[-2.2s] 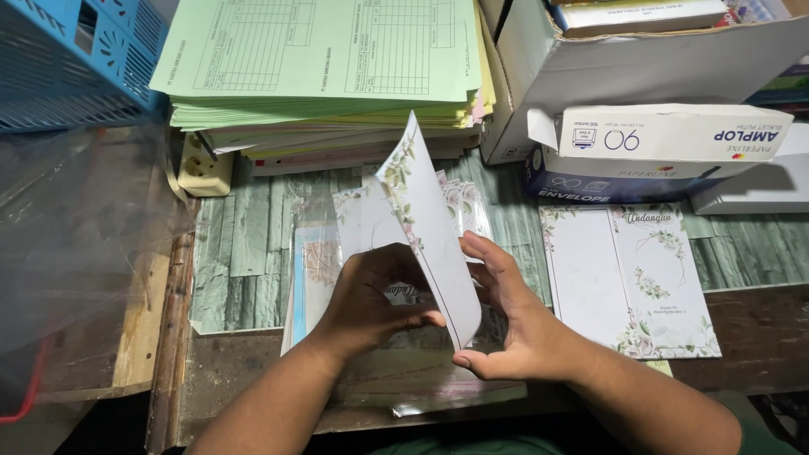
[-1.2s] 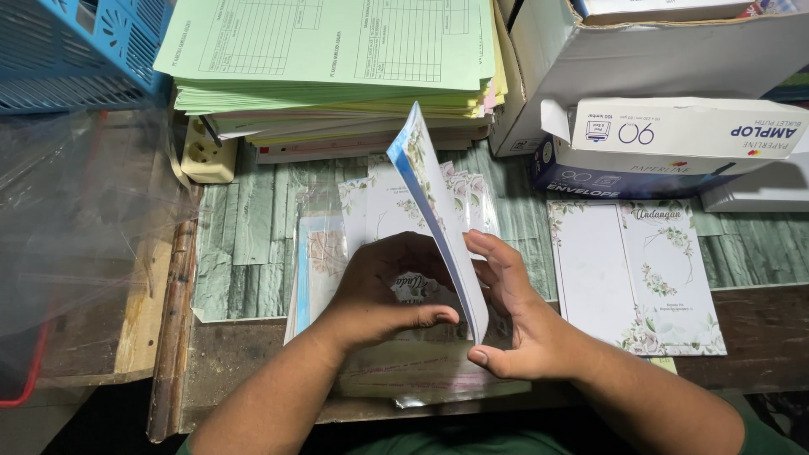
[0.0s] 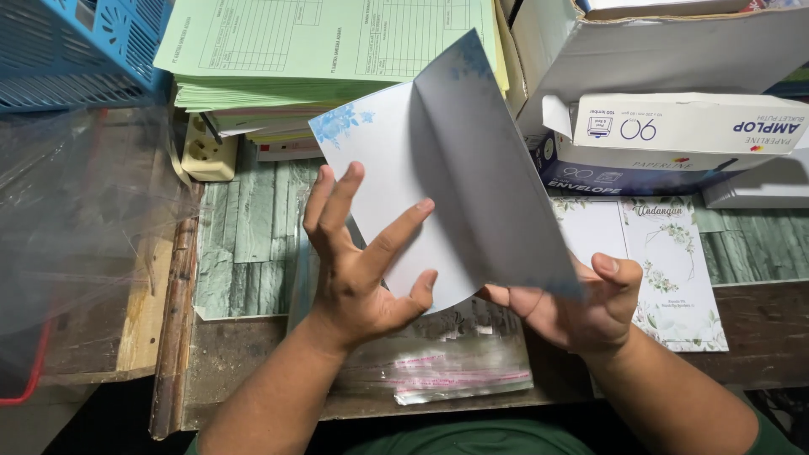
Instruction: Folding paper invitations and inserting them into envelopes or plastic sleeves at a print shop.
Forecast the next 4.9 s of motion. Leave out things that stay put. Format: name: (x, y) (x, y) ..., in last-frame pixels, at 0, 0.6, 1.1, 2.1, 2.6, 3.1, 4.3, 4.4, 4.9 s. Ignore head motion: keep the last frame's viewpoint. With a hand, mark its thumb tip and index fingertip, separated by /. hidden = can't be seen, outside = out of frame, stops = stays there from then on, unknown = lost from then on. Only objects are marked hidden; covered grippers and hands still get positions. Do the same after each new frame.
white floral invitation card: (449, 183) (416, 229) (457, 233) (574, 323) (687, 336) (625, 288) (631, 275) stops
left hand: (435, 270)/(426, 206) (461, 336)/(471, 263) (428, 309)/(429, 284) (465, 349)/(493, 271) (461, 315)/(491, 278) (463, 311)/(487, 275) (482, 314)/(489, 306) (488, 327)/(494, 323) outside/(643, 450)
right hand: (597, 259)/(514, 212) (505, 358)/(485, 271) (515, 277)/(537, 223) (714, 394)/(725, 355) (736, 269)/(705, 253) (642, 235)/(650, 198) (599, 316)/(620, 264) stops

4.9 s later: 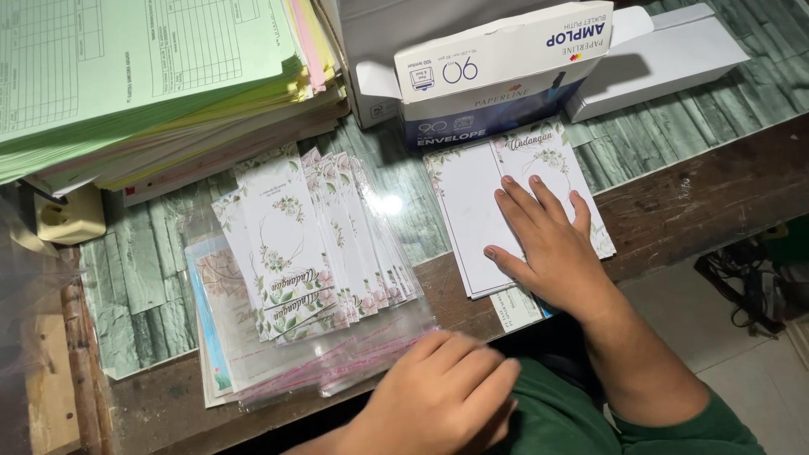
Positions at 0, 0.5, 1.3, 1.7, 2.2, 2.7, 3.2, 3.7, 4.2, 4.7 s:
left hand: (508, 380)/(500, 368) (552, 349)/(527, 266) (547, 356)/(529, 271) (544, 360)/(534, 272) (542, 360)/(537, 268) (534, 358)/(537, 269) (521, 349)/(536, 268) (522, 348)/(538, 267) stops
right hand: (488, 252)/(499, 195) (525, 224)/(496, 196) (530, 266)/(547, 277) (525, 246)/(547, 259) (530, 211)/(547, 224) (519, 225)/(538, 238) (512, 188)/(529, 208) (497, 168)/(503, 187) (502, 164)/(503, 182) (529, 219)/(533, 237)

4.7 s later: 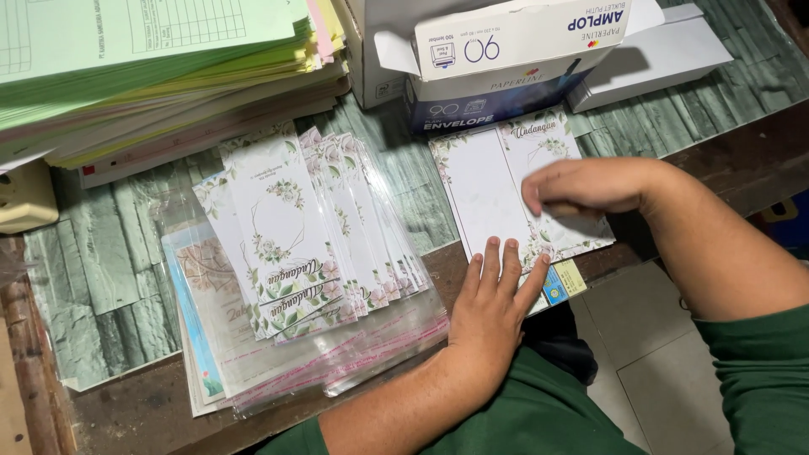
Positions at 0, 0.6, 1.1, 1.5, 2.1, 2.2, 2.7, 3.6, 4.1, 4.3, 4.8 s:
white floral invitation card: (517, 192) (517, 192) (517, 192) (517, 192) (517, 192) (517, 192) (517, 192) (515, 210) (524, 220) (532, 218) (565, 245)
stack of unfolded floral invitations: (517, 197) (517, 197) (517, 197) (517, 197) (517, 197) (517, 197) (517, 197) (515, 212) (524, 222) (529, 221) (565, 245)
left hand: (522, 333)/(545, 258) (522, 335)/(545, 258) (521, 335)/(545, 258) (521, 336)/(543, 258) (525, 336)/(542, 259) (526, 336)/(542, 258) (530, 330)/(538, 256) (544, 327)/(543, 267) (542, 317)/(539, 275) (543, 316)/(539, 275) (551, 294)/(487, 240)
right hand: (535, 210)/(540, 228) (531, 204)/(531, 223) (515, 172)/(509, 193) (517, 143)/(504, 142) (557, 172)/(583, 133) (561, 163)/(579, 140) (547, 159)/(557, 126) (494, 170)/(495, 133) (504, 180)/(506, 140) (521, 178)/(524, 146) (620, 217)/(592, 186)

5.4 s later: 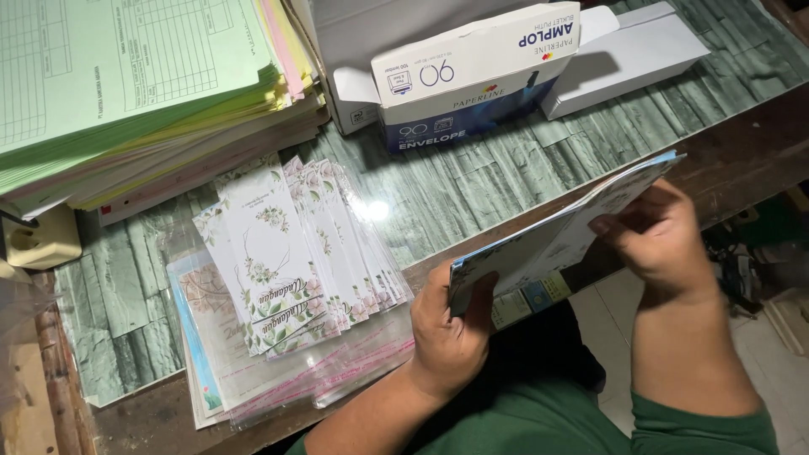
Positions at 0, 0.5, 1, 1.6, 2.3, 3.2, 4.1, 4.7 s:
white floral invitation card: (559, 234) (585, 230) (590, 232) (577, 222) (508, 223) (504, 198) (498, 197) (458, 216)
stack of unfolded floral invitations: (559, 234) (585, 226) (588, 226) (573, 218) (511, 222) (510, 200) (504, 199) (477, 212)
left hand: (482, 283)/(476, 262) (492, 281)/(472, 251) (498, 286)/(477, 242) (493, 294)/(490, 241) (472, 282)/(432, 231) (506, 340)/(495, 282) (501, 316)/(483, 296) (497, 389)/(471, 373)
right hand: (600, 227)/(622, 201) (584, 252)/(608, 242) (573, 265)/(602, 243) (556, 272)/(587, 238) (580, 232)/(564, 198) (572, 199)/(552, 184) (563, 194)/(546, 173) (474, 245)/(464, 209)

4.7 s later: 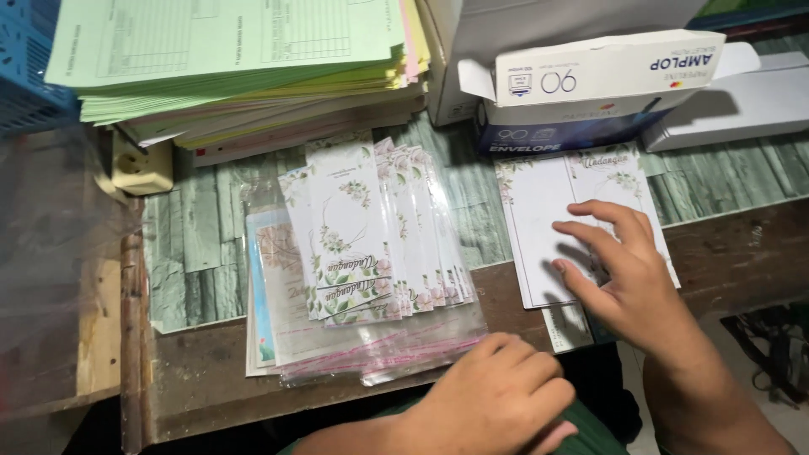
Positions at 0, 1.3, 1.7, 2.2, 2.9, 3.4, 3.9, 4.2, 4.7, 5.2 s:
white floral invitation card: (349, 211) (431, 224) (431, 228) (427, 238) (175, 324) (442, 215) (488, 116) (509, 94) (484, 110) (478, 121)
clear plastic sleeve: hidden (361, 293) (383, 273) (381, 286) (389, 271) (377, 330) (388, 266) (304, 274) outside outside
left hand: (571, 413)/(542, 391) (344, 354)/(337, 347) (377, 313)/(384, 274) (379, 304)/(387, 282) (75, 412)/(36, 399) (406, 330)/(308, 248) (411, 326)/(418, 294) (262, 290)/(262, 264) outside (54, 265)/outside
right hand: (560, 263)/(558, 226) (466, 223)/(444, 221) (459, 230)/(439, 226) (458, 239)/(439, 233) (467, 216)/(452, 209) (486, 208)/(474, 197) (535, 171)/(537, 156) (563, 165)/(575, 165) (546, 169)/(556, 138) (530, 175)/(534, 161)

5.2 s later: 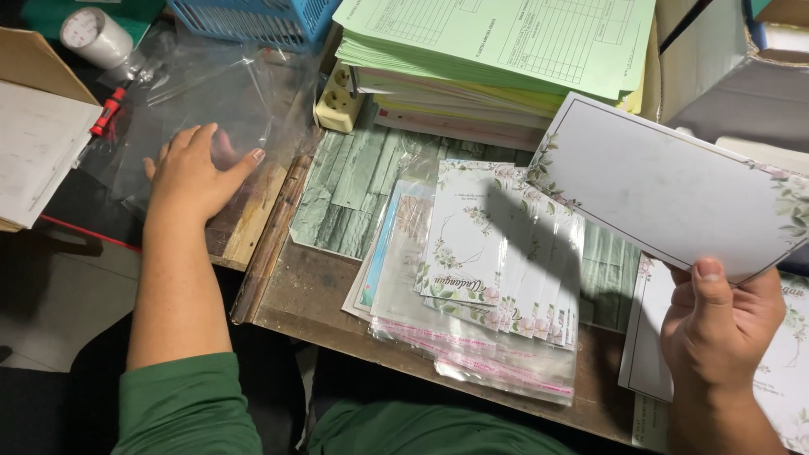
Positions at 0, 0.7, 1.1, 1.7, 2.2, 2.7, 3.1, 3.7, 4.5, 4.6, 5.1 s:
white floral invitation card: (670, 187) (622, 258) (609, 268) (622, 267) (662, 332) (765, 421) (766, 347) (728, 336) (716, 330) stops
clear plastic sleeve: (209, 126) (275, 117) (275, 117) (275, 117) (275, 117) (275, 117) hidden hidden hidden hidden hidden
left hand: (258, 152)/(211, 124) (573, 325)/(605, 204) (591, 349)/(602, 215) (556, 289)/(586, 251) (593, 302)/(589, 313) (695, 375)/(691, 387) (661, 349)/(716, 334) (665, 421)/(741, 398) (689, 448)/(721, 404) (683, 452)/(719, 404) outside/(691, 402)
right hand: (705, 260)/(715, 248) (684, 304)/(667, 263) (597, 329)/(637, 250) (652, 312)/(667, 287) (751, 384)/(756, 386) outside outside outside/(804, 368) outside/(798, 367) outside/(795, 366) (711, 392)/(728, 419)

